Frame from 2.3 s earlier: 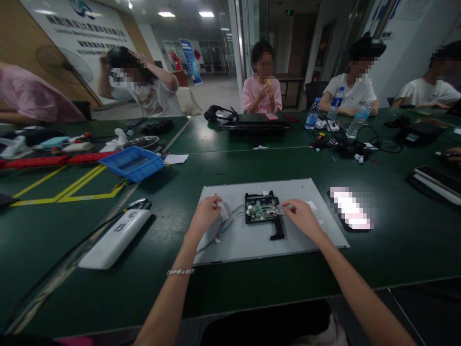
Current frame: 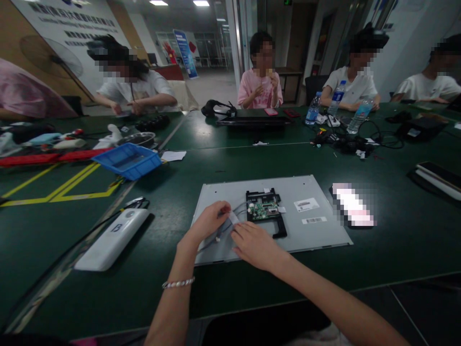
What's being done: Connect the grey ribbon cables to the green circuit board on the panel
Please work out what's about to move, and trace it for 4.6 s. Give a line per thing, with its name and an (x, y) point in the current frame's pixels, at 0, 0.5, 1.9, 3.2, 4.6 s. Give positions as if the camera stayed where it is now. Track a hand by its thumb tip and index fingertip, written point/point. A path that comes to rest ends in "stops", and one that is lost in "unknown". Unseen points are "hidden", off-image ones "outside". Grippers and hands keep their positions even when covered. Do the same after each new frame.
right hand: (234, 249)/(233, 237) (232, 245)/(232, 232) (234, 237)/(230, 231) (239, 237)/(233, 230) (240, 231)/(235, 229)

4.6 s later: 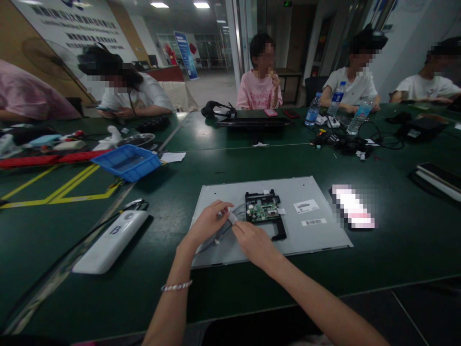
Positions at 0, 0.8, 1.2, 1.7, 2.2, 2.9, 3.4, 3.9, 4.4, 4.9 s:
long white tape strip: (233, 218) (232, 218) (233, 219) (233, 219) (231, 218) (230, 218) (220, 216) (221, 218) (221, 216) (220, 214)
short white tape piece: (281, 210) (281, 210) (281, 210) (281, 210) (281, 210) (281, 210) (282, 210) (283, 208) (286, 216) (292, 206)
left hand: (228, 213)/(235, 208) (227, 218)/(235, 210) (227, 219)/(234, 211) (226, 215)/(231, 209) (219, 210)/(225, 204) (223, 211)/(227, 208) (216, 205)/(221, 203) (222, 206)/(225, 197) (223, 206)/(226, 197) (256, 199)/(260, 194)
right hand: (239, 233)/(234, 231) (238, 234)/(234, 232) (238, 235)/(232, 230) (241, 239)/(234, 234) (244, 240)/(240, 240) (243, 234)/(234, 230) (288, 209)/(282, 203) (288, 209)/(284, 206) (290, 212)/(288, 212) (297, 203)/(292, 199)

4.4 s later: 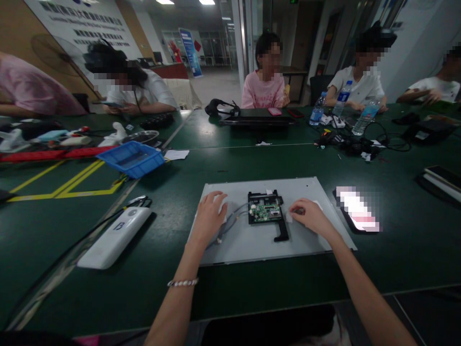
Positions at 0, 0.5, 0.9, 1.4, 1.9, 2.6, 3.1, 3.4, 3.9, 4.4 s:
long white tape strip: (223, 214) (223, 212) (222, 211) (222, 211) (222, 211) (222, 211) (223, 208) stops
short white tape piece: (289, 216) (295, 207) stops
left hand: (225, 204)/(229, 196) (260, 198)/(263, 193) (270, 192)/(269, 195) (286, 191)/(286, 193) (273, 199)/(271, 182) (265, 221)/(260, 190) (250, 204)/(247, 187) (225, 203)/(222, 194) (220, 205)/(227, 201) (250, 204)/(247, 187)
right hand: (294, 213)/(291, 213) (300, 204)/(295, 200) (300, 203)/(294, 201) (301, 203)/(295, 200) (296, 207)/(293, 201) (298, 203)/(293, 197) (294, 197)/(290, 198) stops

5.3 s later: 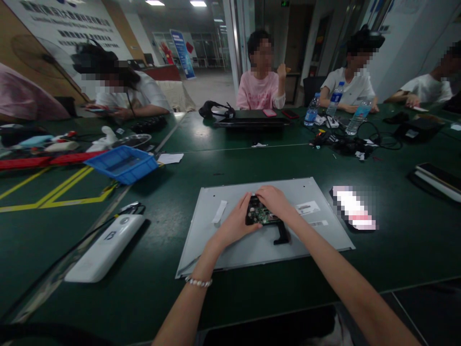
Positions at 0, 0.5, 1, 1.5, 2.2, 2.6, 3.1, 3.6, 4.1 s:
short white tape piece: hidden hidden hidden hidden (293, 208) (287, 208) (283, 213) stops
left hand: (260, 226)/(252, 193) (260, 226)/(252, 193) (260, 225)/(252, 193) (260, 225)/(252, 193) (260, 225)/(253, 192) (260, 225)/(253, 192) (266, 216)/(266, 196) (279, 224)/(284, 213) (280, 224)/(284, 214)
right hand: (261, 196)/(258, 198) (259, 196)/(257, 198) (259, 195)/(257, 198) (261, 196)/(255, 196) (297, 208)/(292, 203) (294, 208)/(290, 204) (289, 213)/(286, 211) stops

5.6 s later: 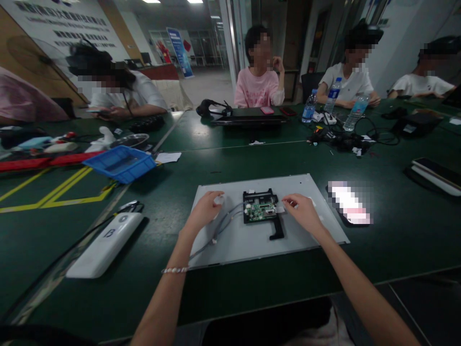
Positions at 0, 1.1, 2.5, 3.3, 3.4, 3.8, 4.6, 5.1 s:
long white tape strip: (218, 202) (230, 218) (231, 220) (230, 218) (229, 217) (231, 220) (217, 204) (218, 205)
short white tape piece: (281, 209) hidden (278, 209) (278, 209) (278, 209) (280, 209) (289, 202) (289, 203)
left hand: (219, 204)/(225, 193) (225, 207)/(227, 207) (225, 217)/(228, 213) (226, 209)/(230, 211) (226, 208)/(231, 210) (237, 221)/(236, 215) (228, 218)/(225, 218) (253, 195)/(253, 197)
right hand: (286, 203)/(281, 202) (279, 203)/(270, 197) (232, 244)/(231, 241) (247, 230)/(241, 229) (251, 226)/(243, 222) (291, 212)/(281, 206) (301, 207)/(291, 202) (300, 207)/(291, 204)

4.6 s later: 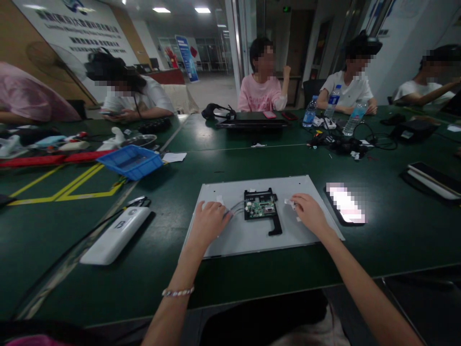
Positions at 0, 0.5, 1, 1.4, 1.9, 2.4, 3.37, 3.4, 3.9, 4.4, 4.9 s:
left hand: (230, 213)/(227, 214) (253, 193)/(254, 196) (278, 187)/(278, 188) (267, 195)/(268, 182) (252, 216)/(250, 185) stops
right hand: (299, 206)/(289, 200) (298, 205)/(289, 202) (298, 205)/(289, 202) (296, 204)/(289, 201) (289, 202)/(284, 197) (288, 202)/(283, 195) (280, 190)/(280, 194) (280, 189)/(279, 194) (255, 192)/(253, 194) stops

